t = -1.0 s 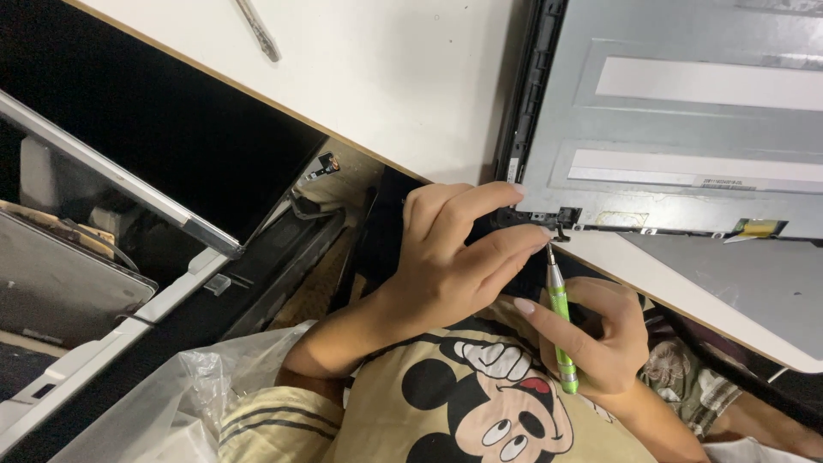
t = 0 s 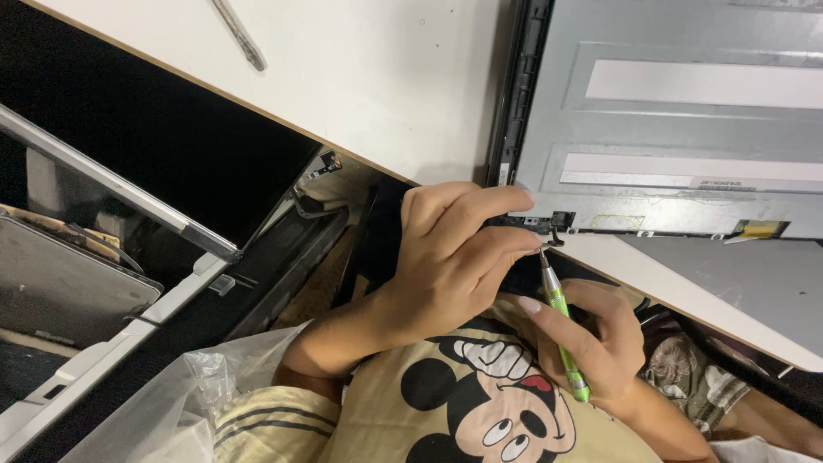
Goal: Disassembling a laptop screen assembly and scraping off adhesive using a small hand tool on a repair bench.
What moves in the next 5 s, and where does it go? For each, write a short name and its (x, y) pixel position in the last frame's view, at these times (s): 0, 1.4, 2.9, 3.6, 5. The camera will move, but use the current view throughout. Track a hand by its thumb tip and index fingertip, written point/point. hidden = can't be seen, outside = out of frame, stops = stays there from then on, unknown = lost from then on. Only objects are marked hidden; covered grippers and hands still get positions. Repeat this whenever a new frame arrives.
green precision screwdriver: (562, 323) (551, 326) (532, 316) (536, 319) (527, 310)
small black laptop with exposed silver screen back: (669, 116) (675, 119) (669, 120) (673, 119) (674, 89)
left hand: (526, 228)/(531, 242) (516, 247)/(539, 241) (502, 237)/(535, 247) (508, 241)/(537, 247) (515, 236)/(538, 239)
right hand: (549, 306)/(541, 294) (568, 326)/(538, 311) (541, 310)/(517, 290) (555, 291)/(503, 283) (532, 307)/(504, 306)

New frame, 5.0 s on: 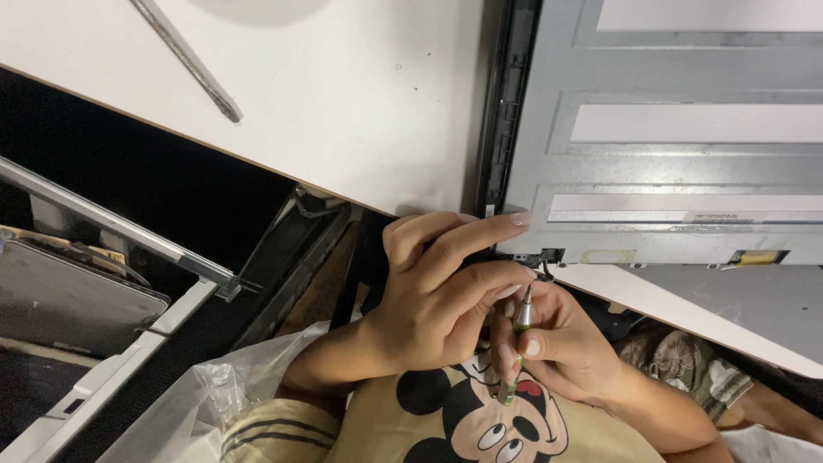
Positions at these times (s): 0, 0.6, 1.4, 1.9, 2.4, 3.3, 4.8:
green precision screwdriver: (517, 342) (652, 358) (762, 352) (706, 365) (701, 366) (722, 371) outside
small black laptop with exposed silver screen back: (662, 129) (782, 127) outside (777, 111) (757, 103) outside outside
left hand: (500, 277)/(526, 276) (536, 298)/(509, 251) outside outside outside unknown
right hand: (521, 344)/(496, 334) (645, 368)/(631, 347) (731, 351)/(690, 294) (714, 352)/(661, 279) (714, 365)/(661, 291) (732, 365)/(689, 324) outside

